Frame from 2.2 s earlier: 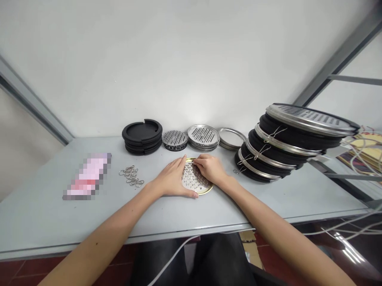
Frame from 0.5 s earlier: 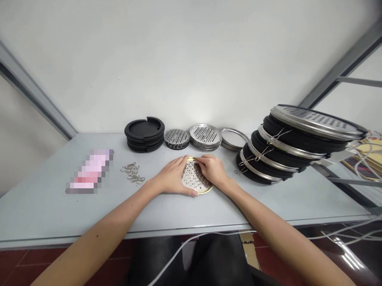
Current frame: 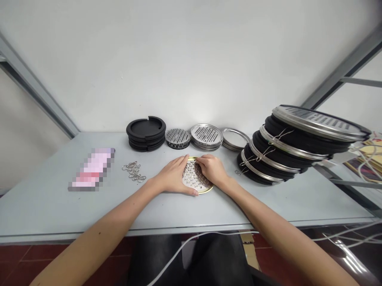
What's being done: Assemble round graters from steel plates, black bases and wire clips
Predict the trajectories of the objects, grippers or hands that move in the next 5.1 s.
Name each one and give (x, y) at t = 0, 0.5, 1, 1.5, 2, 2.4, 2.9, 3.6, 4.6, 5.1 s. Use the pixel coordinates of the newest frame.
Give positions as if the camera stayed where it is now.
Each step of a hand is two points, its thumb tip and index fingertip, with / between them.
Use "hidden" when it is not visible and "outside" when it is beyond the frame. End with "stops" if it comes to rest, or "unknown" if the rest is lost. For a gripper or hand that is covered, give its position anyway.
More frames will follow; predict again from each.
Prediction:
gold-rimmed round spiked tray: (198, 175) (198, 176) (194, 178) (194, 177) (194, 177) (194, 177) (194, 176) (196, 180) (192, 175) (190, 169)
left hand: (197, 196)/(190, 154) (198, 197)/(190, 155) (186, 198)/(191, 158) (188, 198)/(191, 158) (187, 196)/(190, 157) (187, 197)/(191, 158) (188, 198)/(190, 158) (188, 203)/(194, 161) unknown
right hand: (200, 161)/(196, 165) (200, 162)/(198, 168) (207, 154)/(204, 153) (197, 165)/(193, 160) (195, 167)/(191, 164) (195, 167)/(191, 165) (196, 166)/(191, 168) (199, 160)/(196, 161) (203, 165)/(207, 166) (205, 155)/(203, 157)

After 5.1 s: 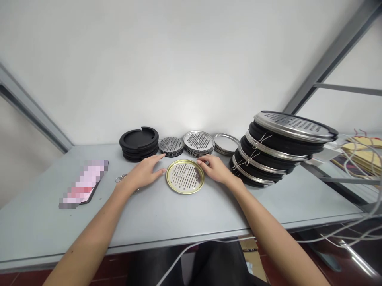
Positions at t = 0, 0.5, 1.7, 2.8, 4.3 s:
gold-rimmed round spiked tray: (185, 176) (181, 177) (178, 173) stops
left hand: (167, 171)/(166, 155) (175, 198)/(178, 161) (148, 150)/(149, 145) (150, 151)/(149, 146) (91, 168)/(88, 163)
right hand: (197, 162)/(196, 164) (193, 168)/(191, 167) (193, 168)/(191, 168) (205, 154)/(200, 150) (208, 152)/(204, 151)

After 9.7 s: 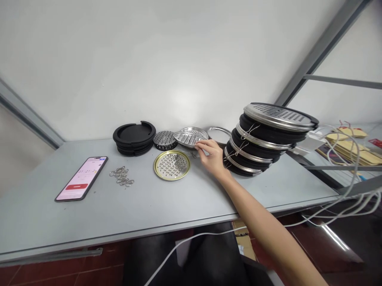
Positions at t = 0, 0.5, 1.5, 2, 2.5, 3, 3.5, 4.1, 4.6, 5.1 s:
perforated round steel plate: (191, 137) (186, 134) (171, 160) (172, 161) (173, 162) (174, 164) (174, 164) (175, 165) (172, 156) (172, 157)
right hand: (198, 146)/(193, 147) (205, 139)/(203, 139) (187, 154)/(185, 153) (190, 155)/(184, 152) (185, 158)/(183, 156) (186, 158)/(185, 155) (185, 159)/(185, 157) (185, 161)/(184, 155) (187, 156)/(183, 150) (187, 157)/(185, 150)

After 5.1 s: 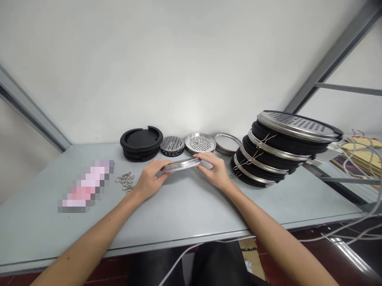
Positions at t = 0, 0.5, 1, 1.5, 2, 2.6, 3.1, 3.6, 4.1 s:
perforated round steel plate: (181, 164) (182, 151) (179, 165) (183, 166) (184, 162) (178, 143) (179, 155) (178, 167) (179, 167)
left hand: (171, 171)/(173, 164) (169, 163)/(167, 154) (173, 177)/(183, 164) (171, 175)/(178, 163) (176, 179)/(181, 161) (161, 158)/(161, 148) (157, 156)/(160, 147) (176, 181)/(175, 162) (176, 181)/(175, 162)
right hand: (196, 164)/(194, 157) (196, 164)/(194, 157) (194, 168)/(188, 164) (199, 166)/(192, 157) (197, 167)/(190, 161) (195, 165)/(191, 159) (197, 165)/(193, 158) (193, 172)/(186, 167) (194, 174)/(186, 167)

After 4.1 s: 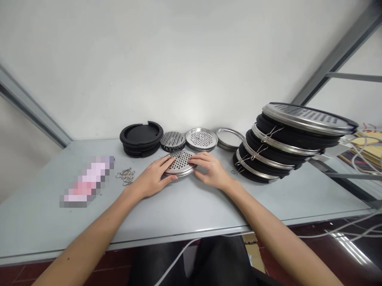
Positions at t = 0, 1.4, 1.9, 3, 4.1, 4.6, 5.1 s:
perforated round steel plate: (179, 163) (180, 165) (180, 167) (183, 171) stops
left hand: (176, 177)/(175, 158) (177, 182)/(177, 159) (177, 185)/(176, 162) (177, 182)/(178, 162) (177, 185)/(173, 159) (177, 190)/(172, 159) (180, 188)/(180, 166)
right hand: (194, 169)/(186, 163) (190, 179)/(187, 166) (190, 183)/(186, 169) (189, 177)/(187, 159) (188, 176)/(186, 158) (188, 175)/(186, 158) (189, 171)/(186, 157)

